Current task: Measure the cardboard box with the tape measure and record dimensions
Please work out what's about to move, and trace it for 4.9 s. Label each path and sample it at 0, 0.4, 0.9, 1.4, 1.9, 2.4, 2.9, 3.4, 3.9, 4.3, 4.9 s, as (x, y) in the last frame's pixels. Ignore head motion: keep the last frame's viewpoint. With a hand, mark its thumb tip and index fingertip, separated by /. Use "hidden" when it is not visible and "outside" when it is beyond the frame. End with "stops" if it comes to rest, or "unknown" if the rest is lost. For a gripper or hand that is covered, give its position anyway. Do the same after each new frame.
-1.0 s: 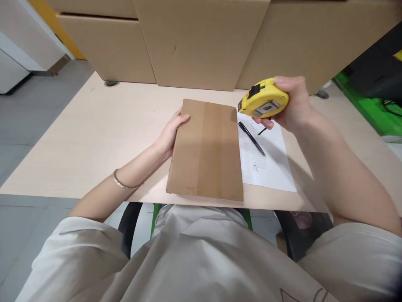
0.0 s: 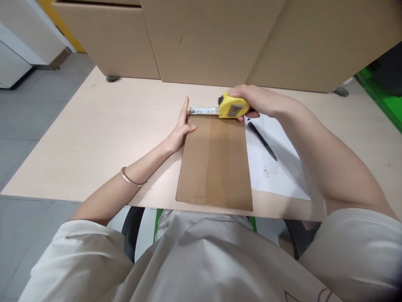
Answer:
brown cardboard box: (215, 162) (214, 162) (216, 162) (217, 160) (217, 158) (209, 135) (211, 144) (212, 150) (211, 148) (213, 148) (210, 149)
yellow tape measure: (233, 106) (261, 112) (264, 110) (195, 106) (244, 94) (310, 108) (288, 145) (168, 113) (163, 107) (202, 114) (277, 118)
left hand: (197, 127)/(192, 97) (198, 127)/(197, 102) (197, 127)/(195, 99) (197, 125)/(201, 108) (187, 221)/(174, 148) (140, 103)/(161, 107) (177, 130)/(172, 111) (180, 134)/(181, 119) (179, 136)/(173, 111) (179, 136)/(168, 103) (178, 134)/(169, 103)
right hand: (223, 98)/(230, 108) (259, 102)/(260, 119) (260, 99)/(259, 114) (179, 98)/(197, 108) (246, 83)/(238, 93) (327, 77)/(296, 103) (290, 134)/(273, 142) (151, 96)/(169, 116) (152, 89)/(169, 110) (188, 101)/(203, 115) (272, 108)/(271, 123)

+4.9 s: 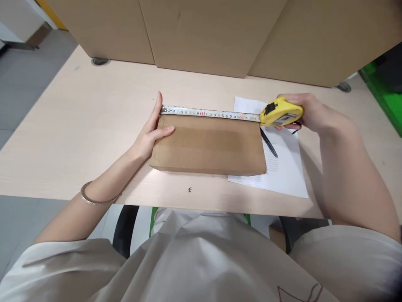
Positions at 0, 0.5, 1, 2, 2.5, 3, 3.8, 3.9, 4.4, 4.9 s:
yellow tape measure: (281, 113) (280, 113) (266, 102) (195, 113) stops
black pen: (268, 142) (268, 142) (268, 142) (268, 142) (264, 133) (338, 163) (327, 175) (328, 175) (329, 174) (332, 175)
left hand: (175, 128)/(166, 92) (176, 128)/(162, 90) (175, 128)/(157, 90) (175, 139)/(161, 97) (197, 163)/(216, 143) (266, 203)/(269, 189) (269, 201)/(271, 184) stops
right hand: (277, 102)/(275, 118) (277, 98)/(275, 119) (257, 86)/(260, 100) (208, 112)/(215, 100) (258, 136)/(272, 144) (285, 154)/(296, 163) (267, 174)/(280, 176) stops

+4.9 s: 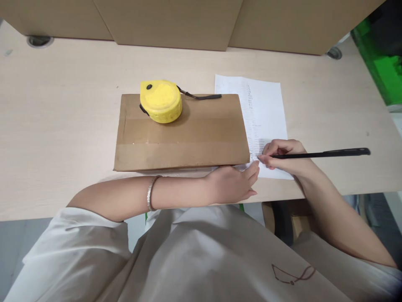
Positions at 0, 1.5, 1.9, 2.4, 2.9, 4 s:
black pen: (316, 154) (321, 154) (321, 158) (322, 156) (323, 157) (325, 158)

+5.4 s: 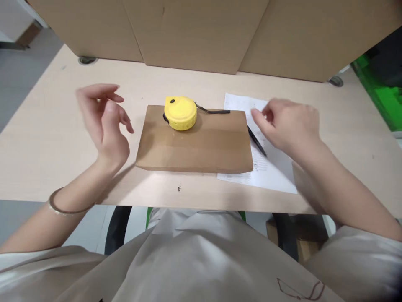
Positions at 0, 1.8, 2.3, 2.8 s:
yellow tape measure: (181, 112) (240, 59) (181, 43) (241, 44)
right hand: (244, 119)/(258, 124) (238, 30)/(226, 58) (153, 12)/(175, 60) (233, 19)/(230, 56)

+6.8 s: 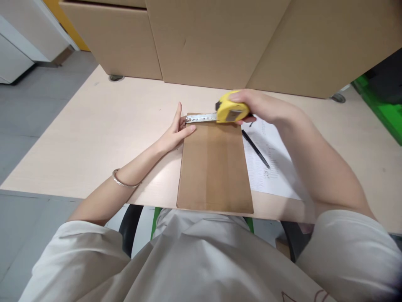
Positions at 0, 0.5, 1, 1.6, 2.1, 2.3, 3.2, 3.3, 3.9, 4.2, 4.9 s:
brown cardboard box: (215, 163) (215, 163) (204, 133) (209, 148) (209, 153) (209, 152) (208, 153) (209, 152) (205, 147) stops
yellow tape measure: (232, 107) (226, 90) (288, 90) (283, 138) (165, 115) (176, 114) (274, 120) (270, 116) (215, 133) stops
black pen: (256, 148) (256, 148) (256, 148) (256, 148) (256, 148) (256, 148) (256, 148) (256, 148) (256, 148) (259, 151) (324, 186)
left hand: (194, 128)/(180, 99) (181, 220)/(178, 146) (139, 110)/(174, 109) (174, 132)/(172, 113) (174, 135)/(170, 105) (174, 134)/(175, 107) (173, 132)/(168, 104) (172, 131)/(163, 103) (157, 143)/(141, 94) (201, 183)/(211, 164) (264, 221)/(273, 194)
right hand: (220, 97)/(227, 112) (219, 83)/(219, 99) (288, 74)/(278, 88) (273, 129)/(267, 144) (148, 102)/(165, 120) (162, 103)/(177, 118) (268, 109)/(268, 120) (262, 110)/(262, 118) (249, 122)/(253, 109) (260, 150)/(271, 156) (268, 176)/(283, 178)

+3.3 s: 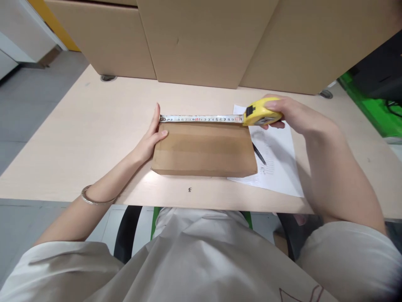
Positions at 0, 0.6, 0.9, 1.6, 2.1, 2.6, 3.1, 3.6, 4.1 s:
yellow tape measure: (263, 112) (210, 131) stops
black pen: (258, 152) (258, 152) (254, 147) (315, 177) (318, 176) (320, 175) (317, 176) (318, 177) (321, 177)
left hand: (167, 131)/(157, 102) (153, 143)/(135, 94) (198, 179)/(208, 160) (261, 215)/(269, 188) (257, 212)/(270, 188) (259, 197)/(270, 189) (256, 197)/(269, 191) stops
right hand: (254, 107)/(255, 115) (243, 119)/(246, 106) (254, 146)/(265, 152) (263, 170)/(277, 172) (263, 175)/(276, 178) (264, 175)/(278, 178) (264, 175)/(277, 179) (264, 176)/(279, 179) (267, 176)/(282, 179)

